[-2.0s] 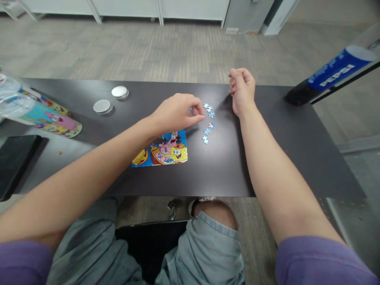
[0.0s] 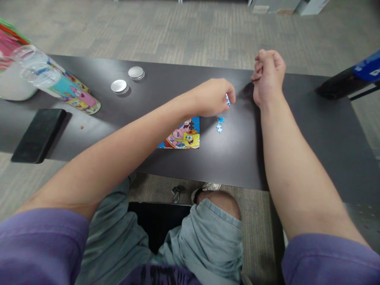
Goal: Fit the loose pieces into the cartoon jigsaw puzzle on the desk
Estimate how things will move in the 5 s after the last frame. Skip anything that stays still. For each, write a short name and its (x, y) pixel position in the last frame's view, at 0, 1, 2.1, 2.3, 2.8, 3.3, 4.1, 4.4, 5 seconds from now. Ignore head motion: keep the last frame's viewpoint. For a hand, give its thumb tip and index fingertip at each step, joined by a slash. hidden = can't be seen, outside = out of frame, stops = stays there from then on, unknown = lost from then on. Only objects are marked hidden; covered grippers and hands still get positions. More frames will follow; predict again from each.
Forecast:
blue puzzle piece with a thin line: hidden (206, 96) (206, 96) (206, 96) (206, 96) (205, 100) (196, 116) (195, 118) (194, 109)
left hand: (224, 108)/(231, 107) (180, 124)/(178, 117) (181, 105)/(175, 104) (179, 101)/(172, 101) (205, 102)/(200, 95) (204, 106)/(201, 98) (200, 121)/(198, 118) (200, 125)/(196, 120) (198, 118)/(203, 112)

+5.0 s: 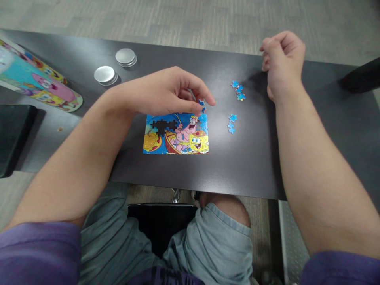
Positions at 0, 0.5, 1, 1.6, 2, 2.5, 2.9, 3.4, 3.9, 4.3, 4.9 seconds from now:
blue puzzle piece with a thin line: (202, 105) (169, 110) (172, 121) (175, 122) stops
blue puzzle piece with a pink edge: (239, 89) (239, 89) (239, 89) (239, 89) (239, 89) (239, 89) (239, 89) (239, 89) (239, 89) (241, 89) (250, 99)
left hand: (207, 118)/(211, 109) (177, 110)/(174, 104) (176, 127)/(178, 116) (183, 126)/(179, 117) (179, 124)/(177, 118) (177, 122)/(172, 112) (180, 121)/(173, 111) (191, 94)/(172, 90) (221, 96)/(222, 85) (232, 94)/(237, 87) (240, 100)/(246, 95)
right hand: (262, 29)/(267, 53) (261, 30)/(270, 52) (259, 42)/(267, 51) (261, 45)/(264, 48) (263, 45)/(265, 48) (266, 43)/(263, 50) (262, 44)/(257, 50) (248, 41)/(260, 53) (248, 33)/(258, 52) (253, 24)/(261, 51) (245, 31)/(261, 50)

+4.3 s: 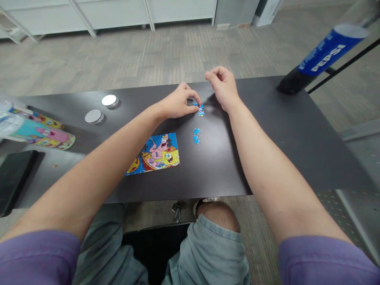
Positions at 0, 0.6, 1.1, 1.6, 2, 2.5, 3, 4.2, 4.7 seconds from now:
blue puzzle piece with a pink edge: (201, 108) (208, 114) (206, 114) (205, 114) (189, 122) (163, 135) (170, 145) stops
left hand: (196, 112)/(200, 106) (202, 116)/(206, 112) (205, 122)/(207, 118) (205, 121)/(207, 116) (203, 119)/(209, 113) (170, 137)/(163, 132) (173, 144)/(171, 143) (171, 119)/(163, 122) (194, 119)/(195, 111)
right hand: (194, 67)/(210, 79) (193, 70)/(209, 79) (191, 68)/(209, 79) (197, 73)/(209, 81) (196, 73)/(208, 80) (199, 76)/(210, 81) (206, 77)/(211, 80) (204, 78)/(209, 81) (195, 76)/(207, 82)

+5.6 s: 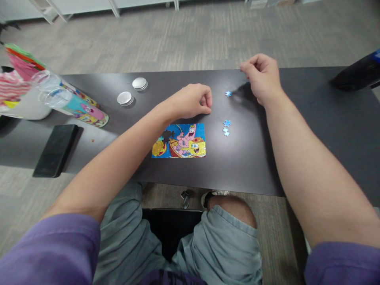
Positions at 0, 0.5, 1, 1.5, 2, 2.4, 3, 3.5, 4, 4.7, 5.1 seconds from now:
blue puzzle piece with a yellow tip: (211, 108) (199, 109) (190, 107) (180, 103) (183, 97) (185, 94) (164, 129) (159, 138) (163, 138) stops
left hand: (207, 114)/(207, 110) (195, 114)/(197, 106) (186, 112)/(186, 107) (191, 99)/(182, 93) (191, 87)/(190, 81) (188, 83)/(188, 69) (177, 82)/(179, 87) (179, 86)/(187, 87) (183, 89)/(187, 92) (186, 88)/(189, 86) (187, 89)/(189, 86)
right hand: (236, 68)/(244, 71) (245, 70)/(251, 69) (237, 69)/(252, 71) (220, 71)/(230, 74) (178, 101)/(189, 93) (184, 94)/(193, 85) (162, 133)/(171, 127) (163, 139)/(162, 138) (164, 142)/(170, 137) (167, 138)/(162, 139) (170, 141)/(165, 137)

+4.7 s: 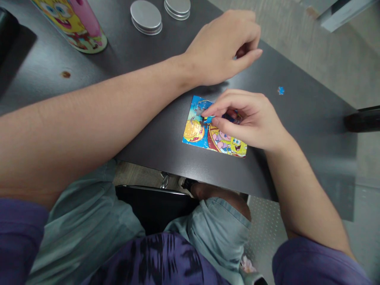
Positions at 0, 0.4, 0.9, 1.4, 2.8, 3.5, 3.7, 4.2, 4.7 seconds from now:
left hand: (240, 56)/(244, 56) (242, 58)/(244, 57) (243, 58)/(244, 57) (241, 60)/(244, 59) (242, 63)/(241, 65) (240, 65)/(236, 66) stops
right hand: (209, 121)/(201, 120) (209, 125)/(209, 119) (210, 123)/(207, 120) (204, 123)/(201, 119) (200, 125)/(211, 120) (200, 126)/(203, 121) (202, 124)/(201, 115) (206, 124)/(205, 121) (213, 117)/(207, 118)

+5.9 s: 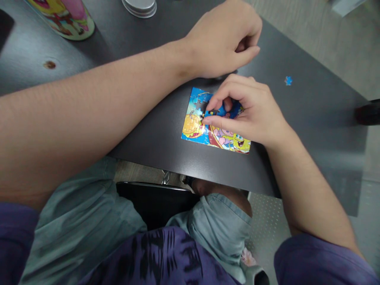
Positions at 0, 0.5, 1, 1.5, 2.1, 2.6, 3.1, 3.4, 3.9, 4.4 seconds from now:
left hand: (239, 52)/(241, 54) (240, 51)/(241, 54) (240, 52)/(240, 55) (240, 53)/(241, 56) (236, 56)/(242, 54) (234, 57)/(241, 54) (238, 56)/(239, 55) (233, 61)/(241, 54) (231, 61)/(242, 54) (232, 61)/(247, 49)
right hand: (202, 121)/(210, 113) (206, 120)/(209, 117) (208, 123)/(208, 115) (208, 121)/(207, 117) (206, 121)/(209, 117) (208, 115)/(208, 114) (208, 116)/(208, 113) (208, 119)/(209, 115) (207, 118)/(207, 114) (209, 116)/(207, 115)

